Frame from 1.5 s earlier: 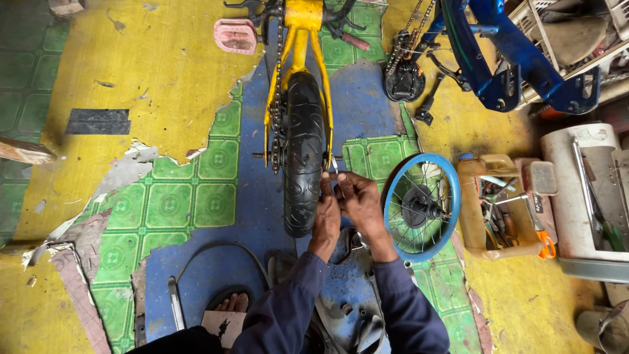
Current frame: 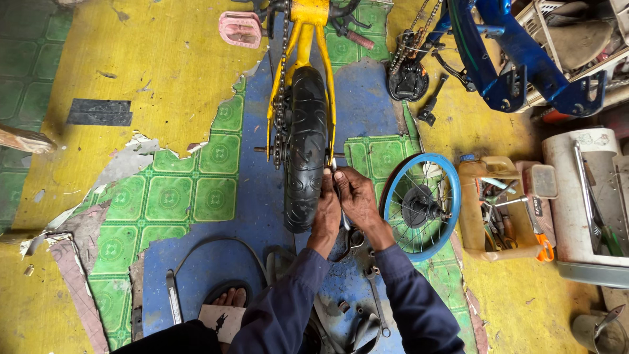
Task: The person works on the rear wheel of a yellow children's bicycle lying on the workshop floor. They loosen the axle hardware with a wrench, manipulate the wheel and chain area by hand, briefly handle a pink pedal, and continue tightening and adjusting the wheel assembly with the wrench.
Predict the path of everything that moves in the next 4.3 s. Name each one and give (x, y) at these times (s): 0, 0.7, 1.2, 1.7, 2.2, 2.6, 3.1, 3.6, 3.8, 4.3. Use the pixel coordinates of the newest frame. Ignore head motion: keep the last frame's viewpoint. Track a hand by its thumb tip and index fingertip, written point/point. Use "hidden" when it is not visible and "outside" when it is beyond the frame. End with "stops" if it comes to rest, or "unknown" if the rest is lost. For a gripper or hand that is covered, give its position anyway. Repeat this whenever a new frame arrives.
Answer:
silver ring wrench: (341, 197) (361, 187) (352, 191) (336, 178) (341, 197) (343, 197) (334, 229) (361, 203) (353, 154) (365, 142)
yellow bicycle's black rear wheel: (307, 150) (309, 152) (306, 155) (304, 156) (309, 157) (313, 158) (306, 161) (309, 167) stops
left hand: (327, 173)/(334, 176) (332, 173)/(327, 162) (336, 176)/(338, 167) (336, 184)/(335, 164) (351, 185)/(344, 170) (351, 188)/(345, 166) (348, 191)/(349, 166) (342, 186)/(335, 164) (334, 184)/(330, 168) (335, 184)/(330, 170)
right hand: (335, 173)/(331, 171) (363, 189)/(354, 192) (361, 205)/(359, 200) (331, 204)/(342, 193) (332, 187)/(337, 182) (346, 197)/(348, 177) (338, 215)/(327, 194) (349, 197)/(346, 184) (339, 164)/(342, 160) (348, 149)/(350, 157)

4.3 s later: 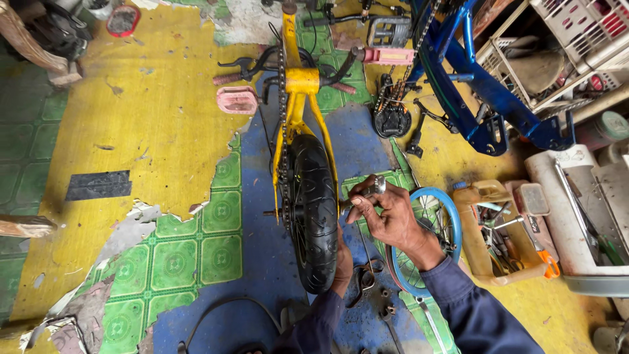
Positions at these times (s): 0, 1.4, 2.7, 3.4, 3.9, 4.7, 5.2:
silver ring wrench: (368, 190) (353, 281) (375, 261) (370, 149) (363, 248) (363, 268) (339, 283)
small dark open-end wrench: hidden hidden hidden hidden hidden (277, 266) (279, 285)
left hand: (339, 225)/(332, 211) (334, 227)/(338, 207) (333, 221)/(337, 211) (336, 224)/(334, 212) (327, 272)/(329, 275) (281, 256)/(278, 264) (257, 231)/(252, 228)
right hand: (352, 198)/(355, 205) (341, 261)/(343, 248) (368, 221)/(357, 242) (360, 122)/(355, 157) (348, 236)/(348, 241) (340, 268)/(342, 268) (319, 273)/(324, 284)

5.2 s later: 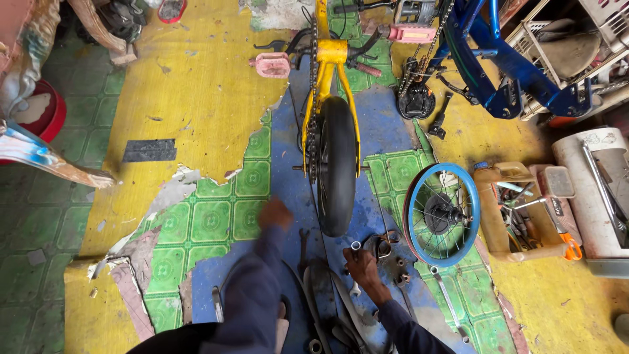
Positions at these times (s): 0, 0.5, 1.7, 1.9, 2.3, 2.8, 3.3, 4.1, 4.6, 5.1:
yellow bicycle's black rear wheel: (335, 167) (335, 167) (336, 182) (336, 184) (332, 184) (332, 184) (336, 181) (347, 162) (358, 164) (343, 172)
pink pedal: (272, 65) (271, 63) (274, 85) (275, 27) (272, 74) (274, 13) (276, 81) hidden hidden hidden
left hand: (282, 201)/(277, 199) (281, 99)/(278, 61) (274, 104)/(272, 95) (279, 40)/(273, 32) (283, 94)/(281, 92) (284, 44)/(281, 42) (266, 97)/(267, 76) (321, 323)/(356, 278) outside/(423, 298) (384, 134)/(379, 101)
right hand: (338, 241)/(342, 253) (367, 209)/(370, 205) (369, 187)/(364, 187) (368, 189)/(364, 190) (366, 189)/(360, 190) (367, 190)/(362, 190) (368, 186)/(363, 189) (383, 168)/(377, 166) (388, 171)/(382, 164) (378, 166)/(372, 162)

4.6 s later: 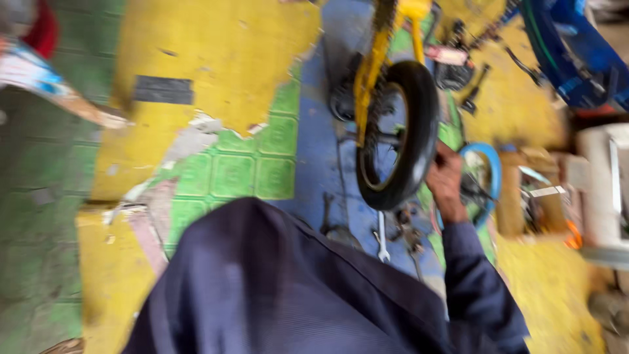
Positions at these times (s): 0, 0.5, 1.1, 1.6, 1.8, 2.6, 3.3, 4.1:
silver ring wrench: hidden hidden hidden hidden hidden hidden (364, 222) (286, 196)
silver combination wrench: (381, 236) (381, 236) (381, 236) (381, 236) (381, 236) (376, 217) (391, 240) (406, 264)
yellow bicycle's black rear wheel: (398, 136) (394, 144) (392, 146) (395, 133) (410, 125) (403, 128) stops
left hand: (460, 336)/(489, 284) (443, 109)/(439, 70) (434, 111)/(436, 99) (336, 134)/(337, 134) (334, 133)/(330, 134) (314, 129)/(319, 143) (325, 202)/(323, 194) (293, 199)/(287, 198)
right hand: (422, 146)/(416, 138) (416, 140)/(409, 135) (413, 144)/(410, 134) (407, 146)/(405, 139) (400, 175)/(396, 177) (361, 239)/(370, 230) (363, 244)/(369, 249) (400, 271)/(409, 267)

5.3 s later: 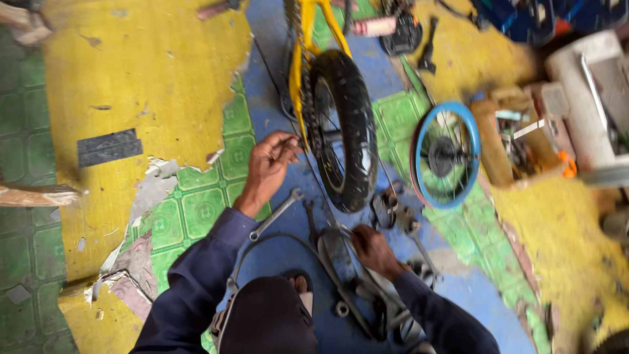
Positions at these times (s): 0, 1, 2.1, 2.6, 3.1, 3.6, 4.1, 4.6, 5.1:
silver combination wrench: (344, 231) (269, 184) (270, 194) (283, 197) (296, 197) (308, 190) (304, 181) (299, 161) (278, 173)
small dark open-end wrench: (311, 219) (310, 213) (372, 147) (371, 146) (375, 142) (375, 142) (373, 145) (370, 147) (368, 148)
left hand: (295, 143)/(299, 140) (274, 192)/(269, 188) (264, 181)/(272, 170) (278, 185)/(284, 171) (294, 176)/(302, 168) (307, 173)/(309, 171) (308, 177)/(308, 164) (304, 170)/(302, 156) (287, 180)/(288, 172)
right hand: (353, 235)/(354, 233) (312, 235)/(317, 235) (365, 163)/(348, 164) (366, 157)/(353, 156) (371, 153)/(356, 159) (372, 152)/(356, 159) (376, 153)/(361, 154) (380, 155)/(364, 158) (369, 163)/(362, 177)

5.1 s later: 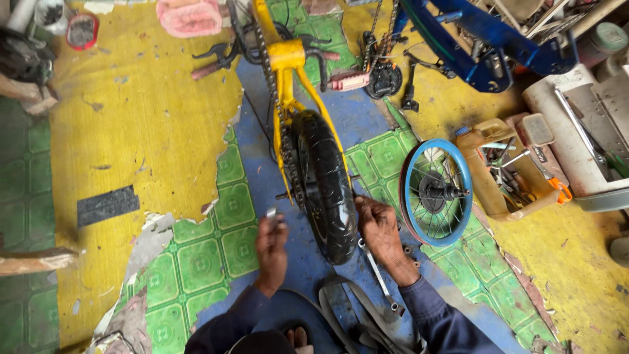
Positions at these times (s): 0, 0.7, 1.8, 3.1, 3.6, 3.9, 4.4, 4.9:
silver combination wrench: (271, 220) (264, 201) (280, 219) (292, 248) (301, 243) (302, 241) (301, 234) (299, 235)
small dark open-end wrench: (355, 195) (417, 134) (384, 153) hidden hidden hidden hidden hidden
left hand: (282, 225)/(283, 217) (278, 202)/(276, 193) (293, 211)/(284, 198) (290, 218)/(300, 211) (296, 214)/(303, 208) (299, 217)/(305, 210) (300, 220)/(303, 208) (293, 216)/(285, 197)
right hand: (362, 203)/(357, 217) (413, 153)/(397, 161) (387, 169)/(378, 169) (358, 192)/(355, 197) (356, 191)/(356, 197) (356, 191)/(358, 198) (357, 189)/(357, 194) (359, 232)/(357, 237)

